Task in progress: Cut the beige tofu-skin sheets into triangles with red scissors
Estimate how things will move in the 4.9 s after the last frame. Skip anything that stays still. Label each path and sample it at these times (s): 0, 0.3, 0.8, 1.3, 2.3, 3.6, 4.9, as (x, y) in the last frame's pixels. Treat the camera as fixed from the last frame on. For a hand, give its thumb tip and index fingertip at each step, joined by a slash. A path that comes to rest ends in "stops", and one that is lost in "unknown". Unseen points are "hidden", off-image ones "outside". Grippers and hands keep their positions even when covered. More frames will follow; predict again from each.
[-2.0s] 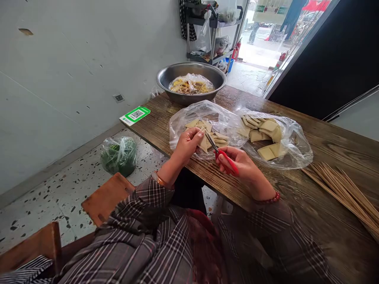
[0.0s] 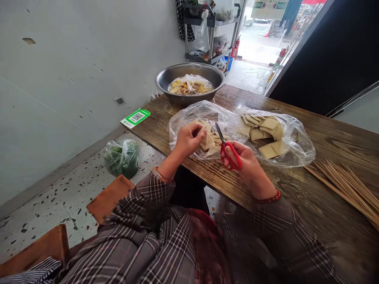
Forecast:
red-handled scissors: (226, 149) (228, 147) (227, 147) (224, 150) (219, 156) stops
small beige tofu-skin piece: (203, 134) (192, 131) hidden hidden hidden hidden hidden
beige tofu-skin square: (208, 142) (208, 142) (206, 142) (201, 133) (194, 127) (204, 136) (207, 142)
left hand: (206, 131)/(204, 135) (195, 133)/(195, 127) (205, 146)/(203, 142) (200, 136)/(199, 130) (197, 129)/(190, 123) (209, 136)/(201, 133) (210, 137)/(207, 142)
right hand: (225, 147)/(220, 147) (227, 144)/(222, 146) (226, 146)/(221, 146) (223, 151)/(218, 149) (213, 160)/(211, 153) stops

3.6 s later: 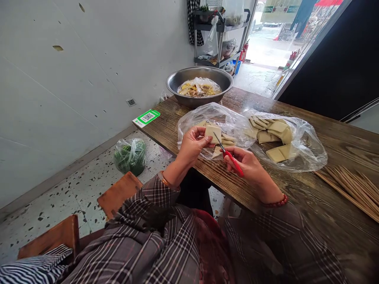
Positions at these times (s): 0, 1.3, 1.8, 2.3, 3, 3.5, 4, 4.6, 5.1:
red-handled scissors: (228, 156) (228, 156) (229, 154) (247, 142) (321, 130) (316, 128) (309, 129) (311, 130) (300, 133)
beige tofu-skin square: (213, 134) (216, 140) (215, 143) (204, 136) hidden hidden hidden hidden hidden
stack of tofu-skin sheets: (259, 123) (259, 123) (259, 123) (259, 123) (259, 123) (259, 117) (256, 120) (272, 111) (226, 142)
left hand: (217, 136)/(208, 133) (218, 137)/(214, 142) (220, 140)/(217, 144) (208, 130)/(205, 125) (264, 136)/(269, 132) (260, 124)/(264, 114) (263, 114)/(261, 116) (265, 109)/(285, 100) (221, 141)/(223, 127)
right hand: (221, 158)/(219, 153) (221, 158)/(220, 154) (222, 156)/(221, 153) (245, 139)/(240, 136) (326, 124)/(309, 124) (324, 123)/(306, 123) (313, 123)/(300, 122) (314, 123)/(302, 122) (302, 127)/(291, 128)

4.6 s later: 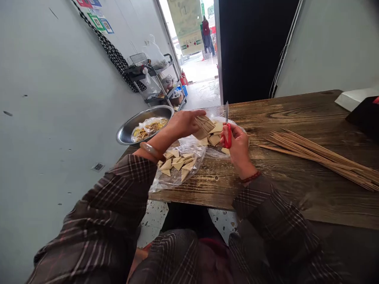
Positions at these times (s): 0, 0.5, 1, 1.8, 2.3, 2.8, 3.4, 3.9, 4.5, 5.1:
red-handled scissors: (227, 129) (221, 135) (204, 152) (202, 165) (199, 196) (193, 193) (188, 193) (187, 191) stops
stack of tofu-skin sheets: (203, 126) (183, 167) (183, 169) (175, 173) stops
beige tofu-skin sheet: hidden (185, 173) (184, 176) (172, 172) (163, 171) (161, 175) (164, 179) (163, 179) (165, 181) (158, 184)
left hand: (195, 128)/(205, 116) (176, 170)/(176, 156) (177, 180)/(174, 171) (171, 183)/(171, 182) (161, 179)/(166, 175) (158, 182)/(164, 177) (159, 184)/(168, 180) (158, 184)/(165, 180) (162, 184)/(170, 180) (155, 184)/(164, 177)
right hand: (223, 126)/(222, 126) (216, 133)/(217, 133) (199, 155)/(202, 146) (196, 170)/(196, 159) (192, 200)/(192, 188) (185, 199)/(189, 188) (180, 199)/(184, 187) (178, 199)/(184, 187) (178, 195)/(183, 186) (176, 194)/(184, 185)

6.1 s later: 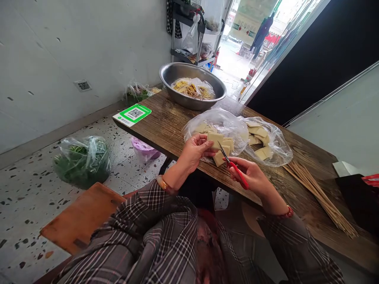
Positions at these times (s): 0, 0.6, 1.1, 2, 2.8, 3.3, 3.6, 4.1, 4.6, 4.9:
red-handled scissors: (233, 166) (232, 164) (230, 162) (227, 159) (223, 156) (219, 151) (217, 148) (219, 143) (236, 148) (241, 153)
beige tofu-skin sheet: (215, 141) (214, 139) (213, 140) (212, 140) (210, 140) (208, 139) (206, 139) (203, 138) (196, 130) hidden
left hand: (217, 140)/(209, 140) (215, 141)/(208, 140) (215, 141)/(208, 140) (214, 142)/(208, 142) (210, 137)/(206, 141) (209, 136)/(204, 140) (208, 136)/(203, 140) (204, 133)/(201, 138) (199, 133)/(197, 125) (208, 147)/(209, 142)
right hand: (226, 169)/(222, 162) (226, 167)/(221, 160) (224, 165)/(219, 159) (220, 162)/(217, 157) (215, 158)/(214, 154) (212, 153)/(212, 150) (209, 150)/(209, 149) (211, 144)/(211, 142) (231, 148)/(228, 147) (238, 154)/(232, 151)

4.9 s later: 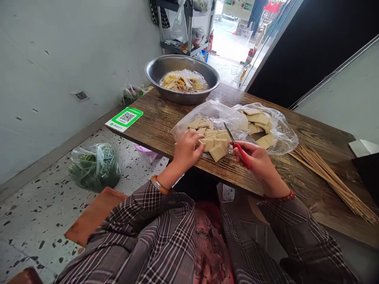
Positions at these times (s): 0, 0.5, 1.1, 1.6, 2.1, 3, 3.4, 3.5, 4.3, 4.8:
red-handled scissors: (237, 147) (242, 152) (241, 154) (243, 158) (231, 162) (223, 157) (224, 158) (222, 158) (222, 159) (218, 155)
beige tofu-skin square: (217, 152) (217, 152) (220, 151) (216, 150) (202, 133) (202, 135) (204, 138) (204, 139) (203, 141) (205, 143)
left hand: (203, 144)/(204, 139) (217, 156)/(213, 149) (220, 157)/(218, 149) (216, 153)/(215, 153) (204, 134)/(198, 133) (202, 135)/(198, 137) (204, 139)/(201, 141) (205, 140)/(202, 141) (203, 138)/(200, 144) (205, 141)/(202, 147)
right hand: (232, 149)/(228, 145) (237, 154)/(233, 149) (236, 156)/(232, 150) (237, 161)/(233, 154) (223, 166)/(220, 155) (214, 161)/(213, 156) (215, 163)/(213, 157) (213, 163)/(212, 156) (213, 164)/(212, 157) (209, 160)/(215, 151)

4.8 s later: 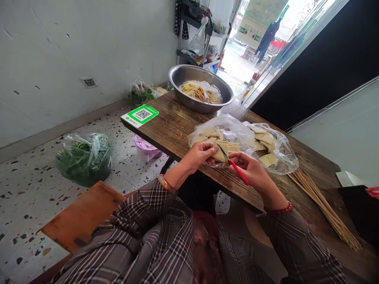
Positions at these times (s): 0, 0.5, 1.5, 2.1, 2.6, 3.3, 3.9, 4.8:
red-handled scissors: (233, 164) (232, 160) (247, 161) (252, 172) (250, 178) (245, 174) (245, 174) (241, 169)
beige tofu-skin square: (220, 151) (219, 151) (204, 139) hidden hidden hidden hidden hidden
beige tofu-skin sheet: hidden hidden (224, 155) (227, 155) (234, 151) (234, 152) (233, 153) (231, 154)
left hand: (223, 149)/(217, 154) (222, 148)/(216, 153) (209, 139)/(208, 130) (218, 157)/(216, 149) (226, 154)/(219, 152) (232, 153)/(220, 150) (232, 154)/(220, 151) (230, 157)/(220, 154)
right hand: (225, 168)/(228, 160) (223, 164)/(232, 160) (244, 161)/(247, 161) (248, 174)/(246, 166) (245, 182)/(241, 169) (240, 178)/(234, 169) (239, 177)/(234, 170) (235, 172)/(231, 167)

